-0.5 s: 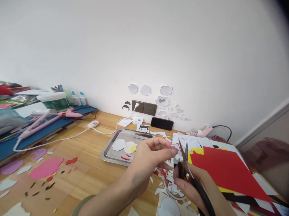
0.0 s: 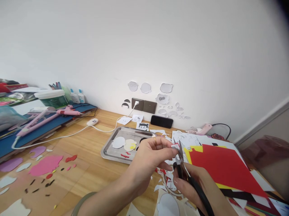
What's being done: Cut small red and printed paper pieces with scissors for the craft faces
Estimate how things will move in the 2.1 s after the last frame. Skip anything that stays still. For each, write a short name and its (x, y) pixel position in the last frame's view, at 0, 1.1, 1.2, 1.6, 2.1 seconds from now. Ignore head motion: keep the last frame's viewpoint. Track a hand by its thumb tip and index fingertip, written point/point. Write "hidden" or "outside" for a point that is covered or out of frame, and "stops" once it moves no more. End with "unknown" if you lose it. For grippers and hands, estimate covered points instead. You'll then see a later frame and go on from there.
right hand: (176, 176)/(175, 182) (175, 178)/(174, 186) (175, 177)/(175, 186) (172, 178)/(179, 193) (174, 177)/(183, 193)

